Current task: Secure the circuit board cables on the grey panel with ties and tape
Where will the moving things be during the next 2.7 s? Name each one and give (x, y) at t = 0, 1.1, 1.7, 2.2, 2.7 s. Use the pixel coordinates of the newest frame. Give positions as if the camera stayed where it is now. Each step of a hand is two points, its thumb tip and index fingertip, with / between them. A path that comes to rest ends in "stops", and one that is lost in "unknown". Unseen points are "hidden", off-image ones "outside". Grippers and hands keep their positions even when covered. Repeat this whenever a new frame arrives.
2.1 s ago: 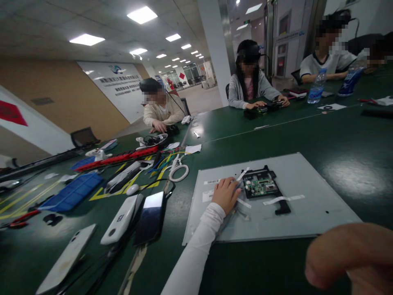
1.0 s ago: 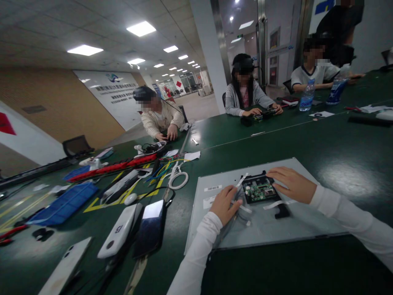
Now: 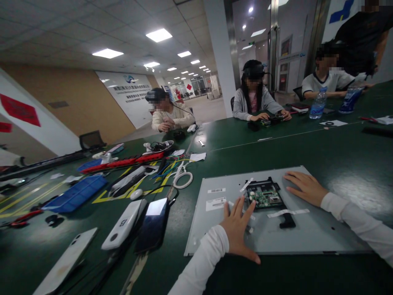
grey metal panel: (271, 212) (270, 212) (278, 210) (281, 210) (286, 211)
circuit board on black bracket with cables: (265, 196) (264, 195) (270, 192) (275, 190) (279, 192)
short white tape strip: (246, 184) (247, 184) (255, 178) (263, 175) (270, 175)
short white tape strip: hidden hidden (251, 205) (248, 190) (251, 184)
left hand: (260, 269)/(255, 202) (259, 262)/(253, 200) (253, 245)/(249, 197) (246, 228)/(242, 191) (236, 209)/(229, 187)
right hand: (289, 189)/(284, 178) (283, 176)/(282, 167) (294, 175)/(296, 171) (306, 176)/(311, 176) (318, 186)/(322, 188)

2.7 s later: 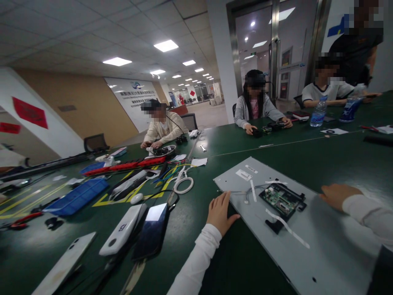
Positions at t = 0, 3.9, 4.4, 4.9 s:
grey metal panel: (289, 220) (357, 158) stops
circuit board on black bracket with cables: (281, 200) (376, 163) (365, 151) (356, 141)
long white tape strip: (287, 227) hidden hidden (357, 170)
short white tape strip: (272, 182) (358, 153) hidden hidden
short white tape strip: (253, 191) hidden hidden (321, 133)
left hand: (237, 216)/(231, 193) (210, 203)/(207, 192) stops

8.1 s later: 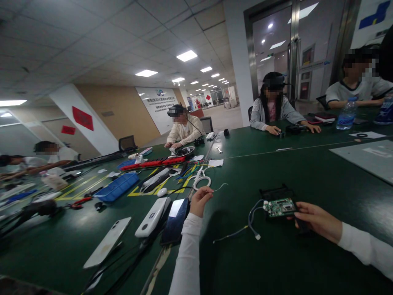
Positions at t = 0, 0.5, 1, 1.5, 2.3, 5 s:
short white tape strip: (220, 188) (219, 195) (216, 200) (216, 206) (218, 203) (218, 200)
left hand: (212, 194)/(211, 191) (210, 192)/(210, 188) (214, 195)/(209, 184) (216, 200)/(215, 191) (217, 207)/(225, 192) unknown

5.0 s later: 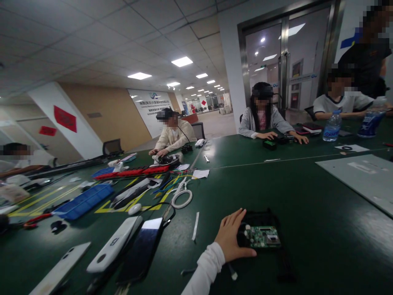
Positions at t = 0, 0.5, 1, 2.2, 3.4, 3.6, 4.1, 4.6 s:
grey metal panel: (368, 180) hidden hidden (305, 227) (293, 265) stops
circuit board on black bracket with cables: hidden (263, 236) (263, 236) (266, 284) (270, 294) (268, 291) (266, 267) (265, 259)
long white tape strip: (386, 202) hidden hidden (328, 243) outside outside outside outside
short white tape strip: hidden hidden hidden (286, 197) (267, 229) (266, 214) (314, 197) (297, 233)

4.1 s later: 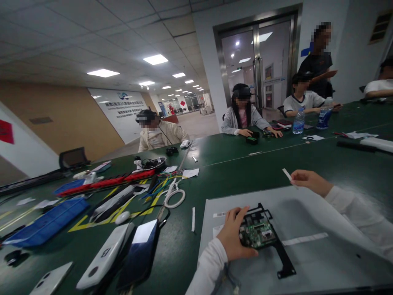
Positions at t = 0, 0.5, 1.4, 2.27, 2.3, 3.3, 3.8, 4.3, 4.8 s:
circuit board on black bracket with cables: (259, 233) (257, 228) (277, 221) (269, 221) stops
long white tape strip: (305, 239) (294, 242) (324, 193) (272, 213) (274, 212) (250, 239) (247, 241) (263, 230) (291, 209)
short white tape strip: (289, 176) (279, 204) (325, 154) (284, 174) (287, 175) (228, 204) stops
left hand: (257, 261)/(249, 207) (255, 256)/(247, 205) (275, 246)/(266, 199) (243, 217)/(242, 207) (242, 218)/(240, 207) (224, 226)/(232, 223) (224, 226)/(231, 221) (224, 226)/(232, 221) (294, 293)/(297, 262)
right hand: (292, 183)/(292, 182) (296, 243)/(278, 205) (325, 185)/(322, 159) (281, 194)/(283, 177) (283, 193)/(286, 177) (235, 212)/(231, 205) (234, 214)/(231, 206) (242, 212)/(233, 197) (290, 185)/(288, 182)

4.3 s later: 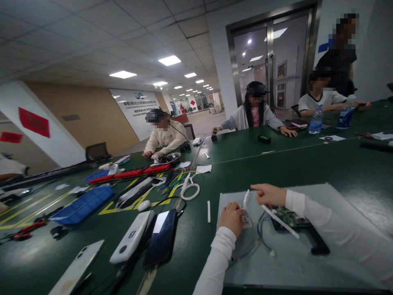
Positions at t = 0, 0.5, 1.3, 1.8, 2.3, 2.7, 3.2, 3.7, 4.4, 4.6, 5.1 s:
grey metal panel: (292, 234) (292, 234) (284, 222) (282, 216) (286, 213) stops
circuit board on black bracket with cables: (289, 217) (289, 217) (284, 201) (282, 196) stops
long white tape strip: (280, 221) (310, 203) (315, 206) (294, 197) (301, 212) (303, 208) (304, 207) (305, 209) (304, 213) stops
short white tape strip: (246, 199) (246, 198) (246, 191) (245, 187) stops
left hand: (239, 217)/(246, 213) (314, 281)/(317, 253) (316, 271)/(310, 235) (302, 255)/(304, 241) (293, 239)/(300, 234) (302, 248)/(306, 230) (301, 248)/(304, 228) (302, 248)/(305, 228) (304, 253)/(304, 229) stops
right hand: (258, 204)/(248, 190) (310, 180)/(306, 177) (320, 187)/(315, 181) (316, 193)/(316, 192) (312, 199)/(315, 198) (313, 198)/(316, 197) (316, 196)/(319, 196) (316, 198)/(317, 196) (312, 207)/(312, 205) stops

